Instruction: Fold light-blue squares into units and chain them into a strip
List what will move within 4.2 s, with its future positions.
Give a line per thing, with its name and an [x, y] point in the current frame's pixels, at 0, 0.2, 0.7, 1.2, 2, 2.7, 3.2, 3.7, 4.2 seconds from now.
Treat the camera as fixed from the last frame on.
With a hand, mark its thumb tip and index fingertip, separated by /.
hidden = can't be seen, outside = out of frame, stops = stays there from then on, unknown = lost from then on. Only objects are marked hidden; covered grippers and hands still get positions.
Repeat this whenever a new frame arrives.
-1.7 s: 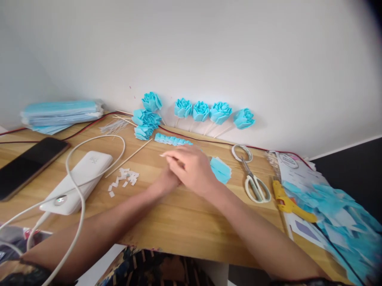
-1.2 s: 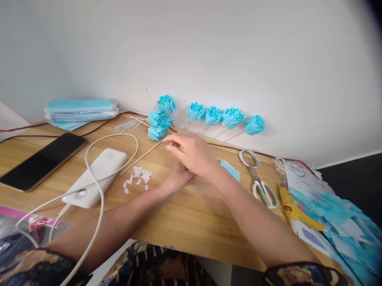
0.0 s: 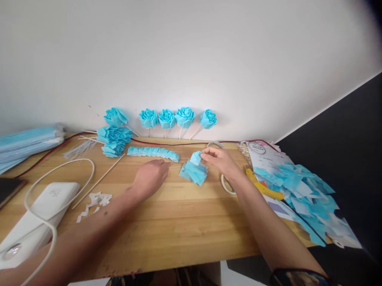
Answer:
folded light-blue petal unit: [196, 158] [193, 155] [184, 156] [180, 157] [181, 158] [180, 159] stops
right hand: [201, 155]/[201, 156] [196, 151]/[197, 153] [189, 153]/[188, 155] [185, 155]/[184, 157] [185, 156]/[184, 158] [185, 158]/[184, 159] [185, 152]/[178, 155] [179, 157]/[179, 157] [181, 155]/[178, 157]

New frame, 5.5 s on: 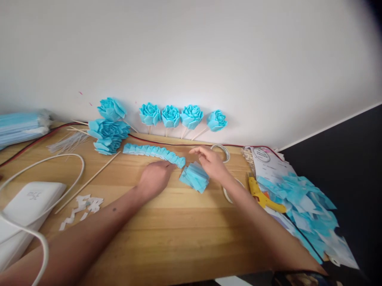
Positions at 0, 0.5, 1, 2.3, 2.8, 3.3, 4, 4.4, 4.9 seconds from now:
stack of light-blue squares: [195, 177] [195, 177] [195, 177] [202, 185] stops
right hand: [202, 157]/[190, 153] [189, 160]/[178, 161] [195, 154]/[184, 153] [198, 164]/[191, 161] [195, 170]/[181, 167] [196, 165]/[183, 162] [192, 157]/[180, 158] [194, 158]/[182, 158] [188, 158]/[175, 157]

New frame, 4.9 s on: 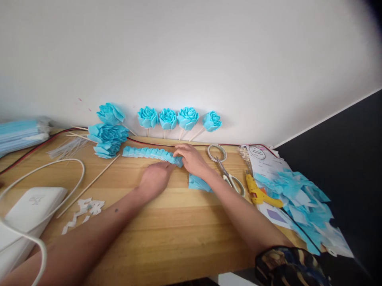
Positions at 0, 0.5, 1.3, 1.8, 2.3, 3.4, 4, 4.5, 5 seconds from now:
left hand: [167, 172]/[174, 169] [164, 166]/[170, 163] [162, 169]/[169, 166] [161, 163]/[168, 159] [159, 165]/[166, 163] [161, 156]/[163, 153] outside [67, 263]/[83, 244] [90, 191]/[95, 185]
right hand: [186, 158]/[173, 158] [183, 157]/[173, 159] [184, 157]/[173, 159] [179, 153]/[169, 153] [178, 155]/[167, 156] [182, 152]/[170, 148] [130, 218]/[123, 215] [96, 229]/[88, 220] [128, 221]/[125, 221]

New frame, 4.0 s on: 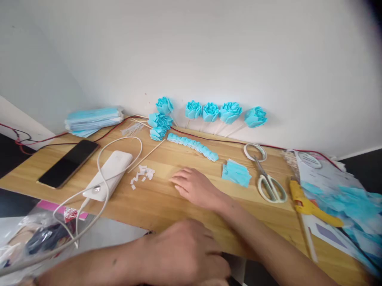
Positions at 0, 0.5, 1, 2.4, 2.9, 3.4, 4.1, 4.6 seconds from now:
white power bank: [109, 175] [109, 175] [109, 175] [110, 164] [107, 167] stops
left hand: outside/[217, 278] [137, 202]/[145, 194] [149, 160]/[150, 158] [121, 169]/[125, 152] [163, 149]/[168, 140] [171, 138]/[174, 129] [199, 167]/[203, 167] [216, 192]/[222, 193]
right hand: [176, 186]/[169, 183] [152, 187]/[147, 179] [175, 187]/[172, 187] [180, 185]/[175, 184] [179, 186]/[175, 186] [178, 188]/[174, 188] [202, 177]/[195, 175] [242, 173]/[236, 167]

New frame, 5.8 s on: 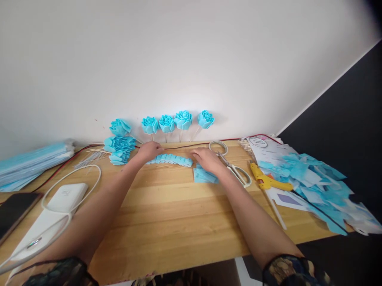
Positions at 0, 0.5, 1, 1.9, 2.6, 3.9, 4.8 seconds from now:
light-blue chained petal strip: [167, 159] [169, 159] [169, 160] [174, 159] [179, 158] [174, 159] [171, 155]
left hand: [163, 149]/[160, 154] [164, 153]/[164, 155] [163, 154]/[163, 156] [171, 149]/[169, 152] [176, 158]/[178, 157] [173, 153]/[176, 152] [157, 170]/[169, 149]
right hand: [194, 154]/[189, 154] [189, 155]/[192, 160] [191, 156]/[191, 160] [187, 157]/[180, 147] [186, 154]/[179, 147] [184, 157]/[180, 148] [186, 155]/[182, 147]

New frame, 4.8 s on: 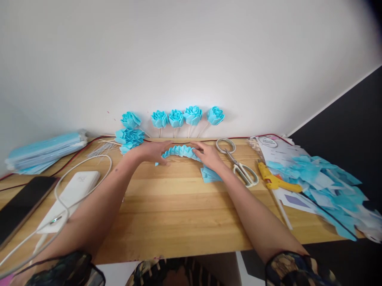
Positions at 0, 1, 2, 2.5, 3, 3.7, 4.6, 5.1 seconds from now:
light-blue chained petal strip: [178, 150] [168, 182] [171, 189] [172, 194] [170, 190] [172, 194] [172, 189] [171, 189]
left hand: [165, 164]/[177, 144] [161, 148]/[159, 139] [168, 155]/[164, 160] [171, 159]/[169, 163] [169, 156]/[166, 160] [172, 160]/[170, 163] [170, 156]/[167, 161] [169, 155]/[166, 160]
right hand: [194, 150]/[190, 143] [185, 155]/[181, 154] [176, 153]/[177, 159] [178, 152]/[179, 159] stops

